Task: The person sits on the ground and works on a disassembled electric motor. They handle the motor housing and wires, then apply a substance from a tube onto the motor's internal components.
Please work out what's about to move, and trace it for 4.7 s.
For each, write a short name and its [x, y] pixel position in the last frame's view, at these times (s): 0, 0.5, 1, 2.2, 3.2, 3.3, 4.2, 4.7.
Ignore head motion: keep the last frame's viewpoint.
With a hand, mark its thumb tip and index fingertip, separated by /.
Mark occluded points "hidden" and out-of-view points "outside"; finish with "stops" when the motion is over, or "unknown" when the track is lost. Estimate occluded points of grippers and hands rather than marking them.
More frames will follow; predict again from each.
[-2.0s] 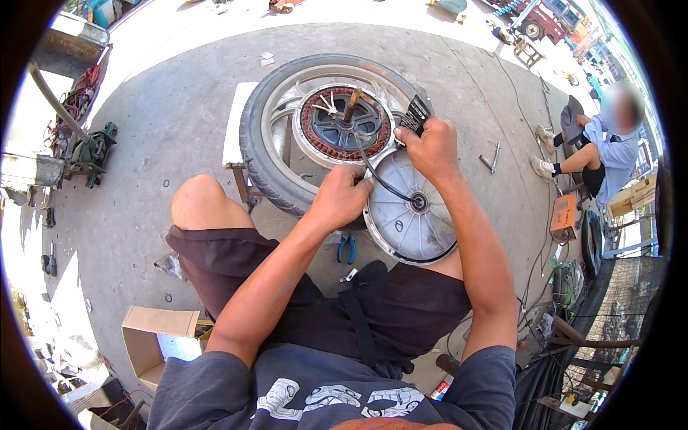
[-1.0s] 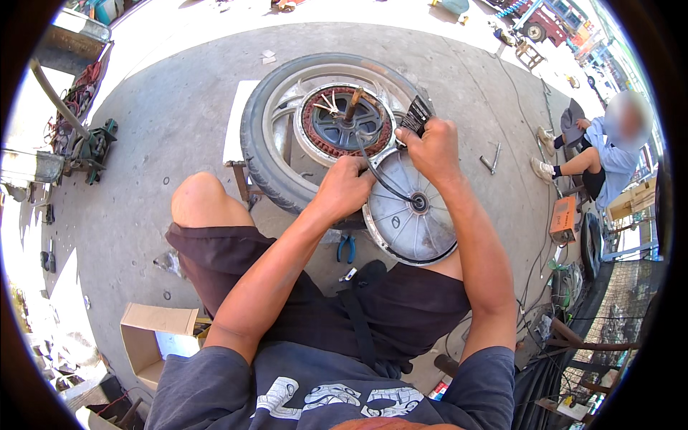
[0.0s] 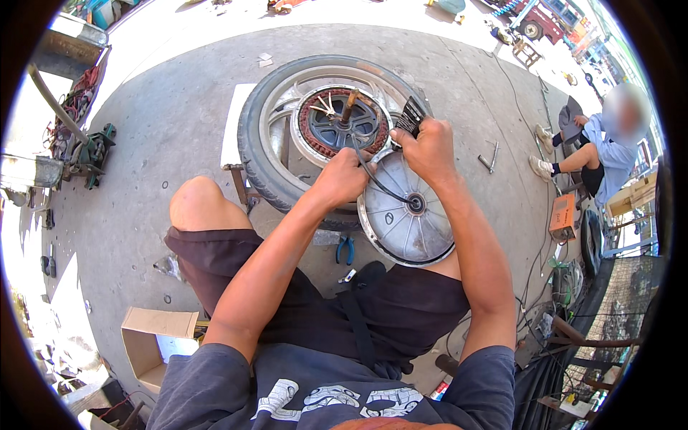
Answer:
left hand: [375, 166]/[371, 168] [365, 190]/[359, 198] [364, 187]/[360, 191] [369, 169]/[365, 173] [375, 163]/[370, 160] [375, 163]/[369, 159] [379, 157]/[376, 158] [346, 182]/[352, 196]

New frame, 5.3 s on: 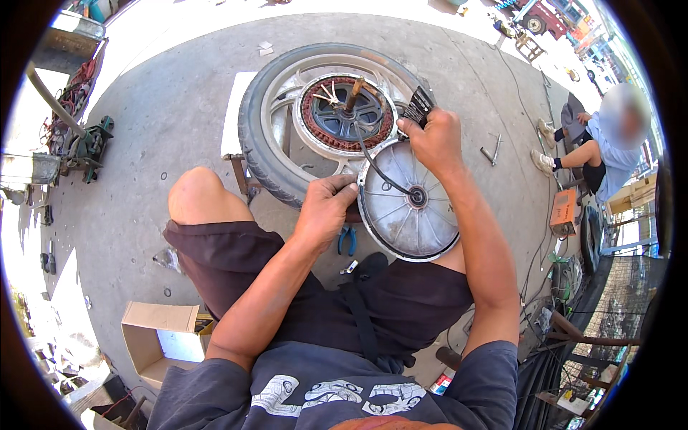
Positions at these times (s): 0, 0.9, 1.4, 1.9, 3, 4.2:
left hand: [358, 183]/[366, 180] [360, 175]/[367, 170] [360, 172]/[368, 167] [362, 167]/[371, 165] [370, 157]/[377, 157] [371, 150]/[379, 152]

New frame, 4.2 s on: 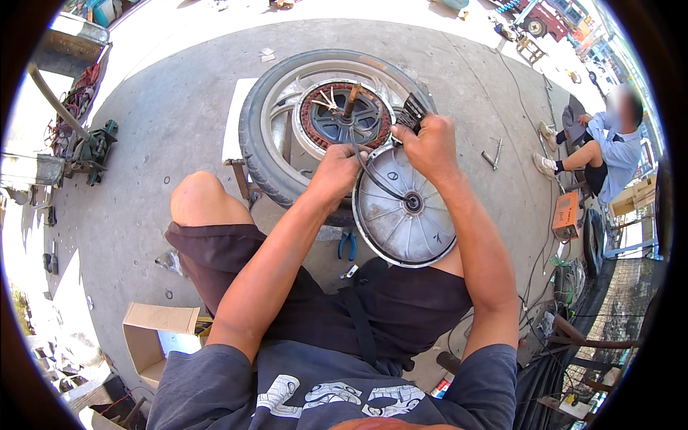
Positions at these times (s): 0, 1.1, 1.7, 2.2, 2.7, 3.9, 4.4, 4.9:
black sealant tube: [411, 113] [410, 113] [410, 113] [409, 113] [408, 113] [405, 114] [403, 116] [446, 113]
left hand: [368, 156]/[376, 157] [354, 178]/[361, 181] [358, 173]/[364, 172] [360, 168]/[368, 166] [361, 165]/[369, 164] [365, 158]/[372, 160] stops
right hand: [395, 130]/[410, 132] [394, 131]/[406, 126] [394, 130]/[408, 131] [395, 132]/[404, 128] [394, 132]/[404, 126] [391, 132]/[403, 129] [387, 134]/[397, 128] [424, 113]/[428, 118]

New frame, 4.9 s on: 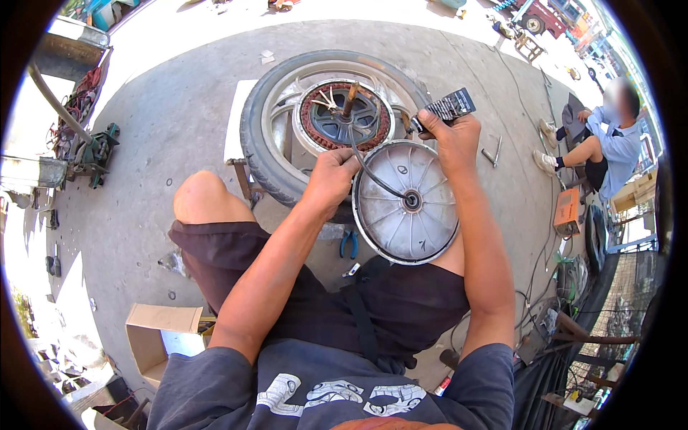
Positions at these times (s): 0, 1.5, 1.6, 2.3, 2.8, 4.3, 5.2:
black sealant tube: [444, 110] [484, 164] stops
left hand: [363, 156]/[370, 159] [352, 156]/[359, 159] [352, 156]/[359, 158] [355, 152]/[362, 155] [352, 155]/[360, 162] [278, 101]/[276, 98] [277, 103]/[278, 100]
right hand: [422, 111]/[426, 115] [478, 169]/[472, 170] [478, 168]/[472, 169] [474, 176]/[471, 176] [476, 178]/[473, 177] [477, 166]/[474, 168] [475, 172]/[475, 169]

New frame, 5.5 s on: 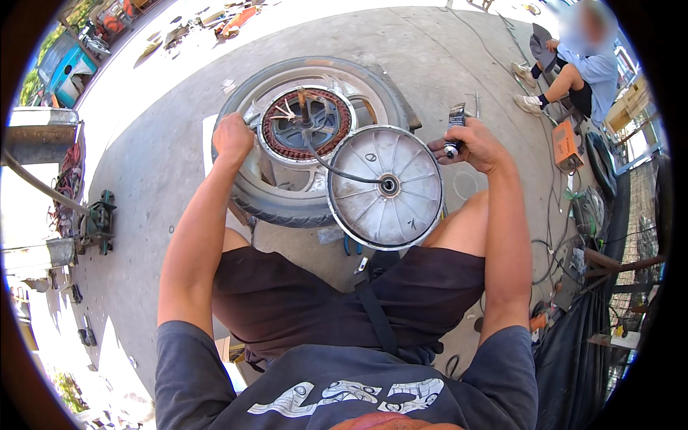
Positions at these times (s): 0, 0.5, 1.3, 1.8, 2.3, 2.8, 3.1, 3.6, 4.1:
black sealant tube: [456, 126] [462, 117] [438, 106] [432, 108] [427, 113] [428, 112] [426, 112] [417, 103] [415, 101]
small black tube cap: hidden [267, 85] [387, 122] [388, 123] [388, 123] [382, 121] [383, 122] [377, 119] [378, 118]
left hand: [241, 129]/[240, 125] [263, 91]/[260, 89] [378, 126]/[377, 122] [383, 127]/[380, 124] [379, 132]/[379, 127] [380, 130]/[377, 120] [376, 130]/[376, 119] [374, 129]/[371, 117] [378, 127]/[377, 115]
right hand: [448, 132]/[448, 133] [450, 113]/[447, 117] [418, 105]/[418, 107] [411, 111]/[415, 112] [404, 114]/[410, 115] [406, 110]/[406, 103] [406, 110]/[405, 105] [414, 115]/[409, 92] [415, 103]/[406, 93]

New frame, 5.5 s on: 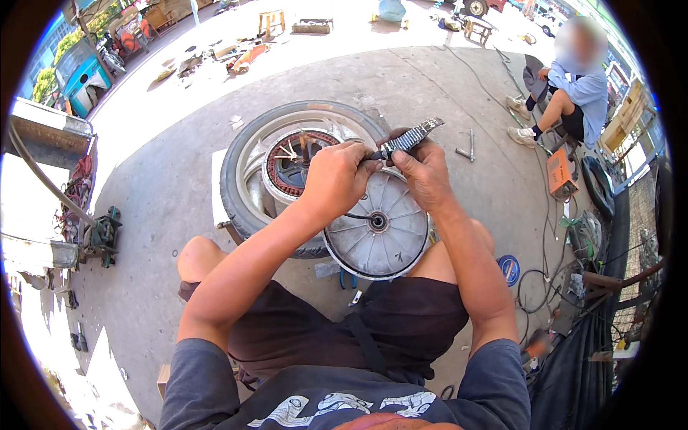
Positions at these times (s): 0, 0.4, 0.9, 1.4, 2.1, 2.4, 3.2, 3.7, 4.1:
black sealant tube: [410, 139] [415, 141] [416, 142] [420, 149] [427, 149] [424, 149] [424, 150] [426, 153] [527, 182]
small black tube cap: [373, 157] [376, 159] [377, 158] [379, 159] [384, 156] [383, 158] [385, 160] [386, 162] [520, 177]
left hand: [374, 165]/[371, 156] [374, 167]/[371, 160] [374, 165]/[370, 155] [376, 167]/[376, 157] [379, 165]/[380, 153] [374, 167]/[380, 155] [374, 170]/[377, 161] [374, 173]/[377, 156] [286, 178]/[285, 164]
right hand: [394, 152]/[392, 136] [391, 155]/[389, 140] [392, 155]/[390, 139] [396, 152]/[392, 145] [401, 150]/[396, 142] [400, 153]/[394, 143] [400, 153]/[394, 145] [409, 149]/[403, 143] [533, 174]/[530, 170]

